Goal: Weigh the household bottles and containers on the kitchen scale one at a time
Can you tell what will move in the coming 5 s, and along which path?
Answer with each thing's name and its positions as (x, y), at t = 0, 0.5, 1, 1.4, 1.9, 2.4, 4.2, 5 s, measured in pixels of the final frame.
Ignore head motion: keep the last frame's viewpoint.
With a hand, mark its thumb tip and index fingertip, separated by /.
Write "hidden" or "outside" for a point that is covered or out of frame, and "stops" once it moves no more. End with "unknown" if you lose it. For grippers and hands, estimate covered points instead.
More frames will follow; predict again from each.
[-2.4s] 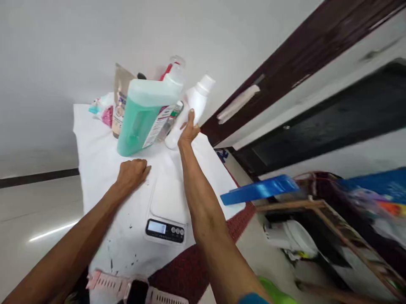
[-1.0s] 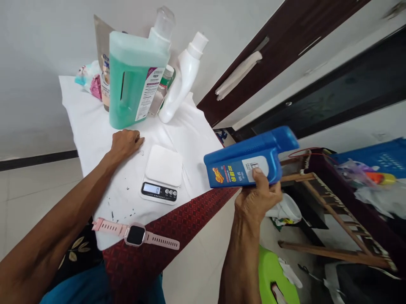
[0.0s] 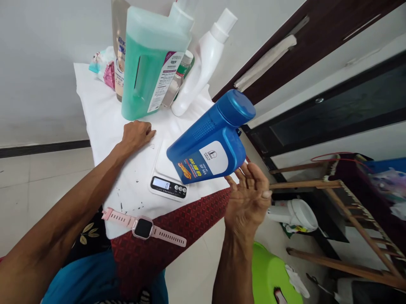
blue plastic bottle: (209, 145) (208, 143) (190, 103) (182, 103) stops
translucent jug of green detergent: (154, 63) (154, 63) (154, 63) (154, 63) (154, 63) hidden (238, 134) (282, 152)
left hand: (152, 132)/(147, 137) (151, 132)/(146, 137) (150, 132)/(148, 138) (150, 132)/(148, 138) (149, 133)/(150, 136) (121, 147)/(103, 133) (127, 148)/(107, 131) (128, 148)/(109, 132)
right hand: (263, 187)/(250, 165) (207, 157)/(224, 150) (198, 104)/(207, 104) (189, 105)/(197, 102) (115, 88)/(132, 84) unknown

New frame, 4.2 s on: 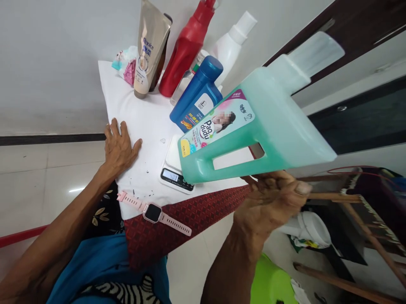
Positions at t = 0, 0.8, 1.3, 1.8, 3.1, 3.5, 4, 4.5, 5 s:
blue plastic bottle: (197, 97) (197, 97) (197, 97) (197, 97) (218, 124) (216, 134) (217, 133) (248, 123) (257, 126)
translucent jug of green detergent: (254, 127) (296, 145) (300, 146) (304, 147) stops
right hand: (305, 179)/(262, 170) (292, 153)/(270, 175) unknown

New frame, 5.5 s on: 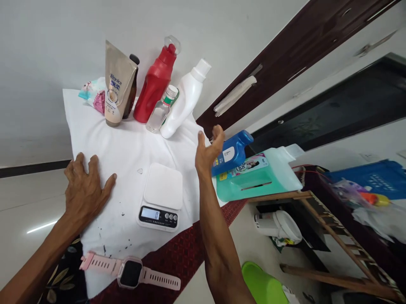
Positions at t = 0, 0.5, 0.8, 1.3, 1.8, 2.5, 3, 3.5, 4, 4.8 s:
white detergent jug with green label: (185, 100) (187, 105) (203, 129) (240, 147) (218, 165) (213, 157) (251, 174) (249, 183) (254, 182) (254, 182)
small clear bottle with white cap: (162, 109) (162, 109) (162, 109) (162, 109) (162, 109) (162, 109) (162, 109) (162, 109) (162, 109) (186, 129)
right hand: (202, 132)/(216, 125) (190, 106)/(188, 121) (215, 127)/(211, 145) (269, 161)/(251, 187) (237, 184)/(226, 205) (241, 188)/(219, 192) (272, 190)/(257, 208) (280, 200)/(254, 208) (190, 130)/(205, 128) (175, 123)/(183, 119)

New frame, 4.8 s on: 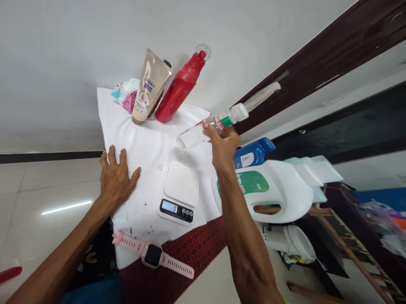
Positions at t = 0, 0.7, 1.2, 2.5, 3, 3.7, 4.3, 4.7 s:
small clear bottle with white cap: (209, 129) (207, 174) (242, 153) stops
red detergent bottle with clear cap: (181, 87) (181, 87) (181, 87) (181, 87) (188, 78) (193, 106) (235, 149) (234, 161)
left hand: (139, 168)/(126, 151) (140, 168)/(128, 150) (145, 166)/(128, 140) (228, 158)/(224, 135) (199, 90)/(181, 99) (204, 112)/(179, 121) (254, 178)/(198, 177) (252, 188)/(194, 182)
right hand: (204, 123)/(209, 120) (205, 182)/(212, 172) (226, 218)/(221, 233) (223, 219)/(218, 233) (222, 218)/(219, 231) (223, 215)/(222, 232) stops

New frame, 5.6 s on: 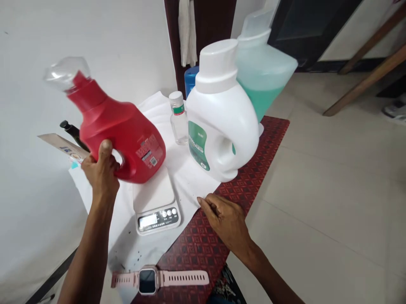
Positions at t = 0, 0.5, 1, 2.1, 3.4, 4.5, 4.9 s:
red detergent bottle with clear cap: (119, 135) (151, 109) (162, 95) stops
beige Rejoice conditioner tube: (65, 148) (65, 148) (65, 148) (88, 167) (160, 131) (173, 123) (173, 123)
pink pack of wet wipes: (72, 166) (72, 166) (72, 166) (72, 166) (72, 166) (81, 158) (80, 162)
left hand: (112, 138)/(104, 162) (132, 97)/(135, 121) (146, 102)/(144, 114) (119, 169)/(95, 156) (177, 151)/(162, 138) (93, 161)/(68, 154) (90, 163)/(74, 162)
right hand: (200, 197)/(210, 215) (202, 196)/(210, 214) (198, 199)/(204, 210) (197, 199)/(211, 217) (200, 198)/(213, 215) (192, 202)/(203, 210) (192, 201)/(204, 210)

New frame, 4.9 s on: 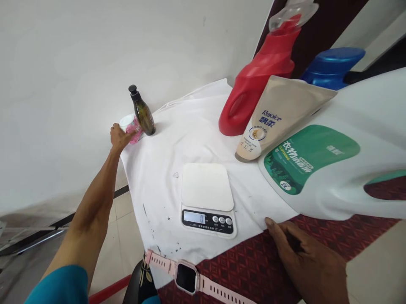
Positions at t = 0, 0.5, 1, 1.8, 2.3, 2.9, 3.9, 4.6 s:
pink pack of wet wipes: (131, 129) (141, 163) (224, 190) (215, 162) (215, 121) (217, 118) stops
dark olive pump bottle: (143, 112) (143, 112) (143, 112) (143, 112) (143, 112) (144, 109) (215, 161) (218, 163)
left hand: (137, 133)/(122, 127) (135, 167)/(129, 162) (208, 198)/(196, 168) (200, 161)/(183, 153) (215, 114)/(201, 110) (153, 109)/(135, 104) (237, 177)/(214, 164) (222, 197)/(201, 152)
right hand: (267, 222)/(271, 236) (271, 221)/(281, 247) (276, 223)/(289, 250) (282, 223)/(294, 251) (282, 223)/(286, 245) (277, 221)/(277, 238) (280, 223)/(294, 253) (280, 222)/(295, 252)

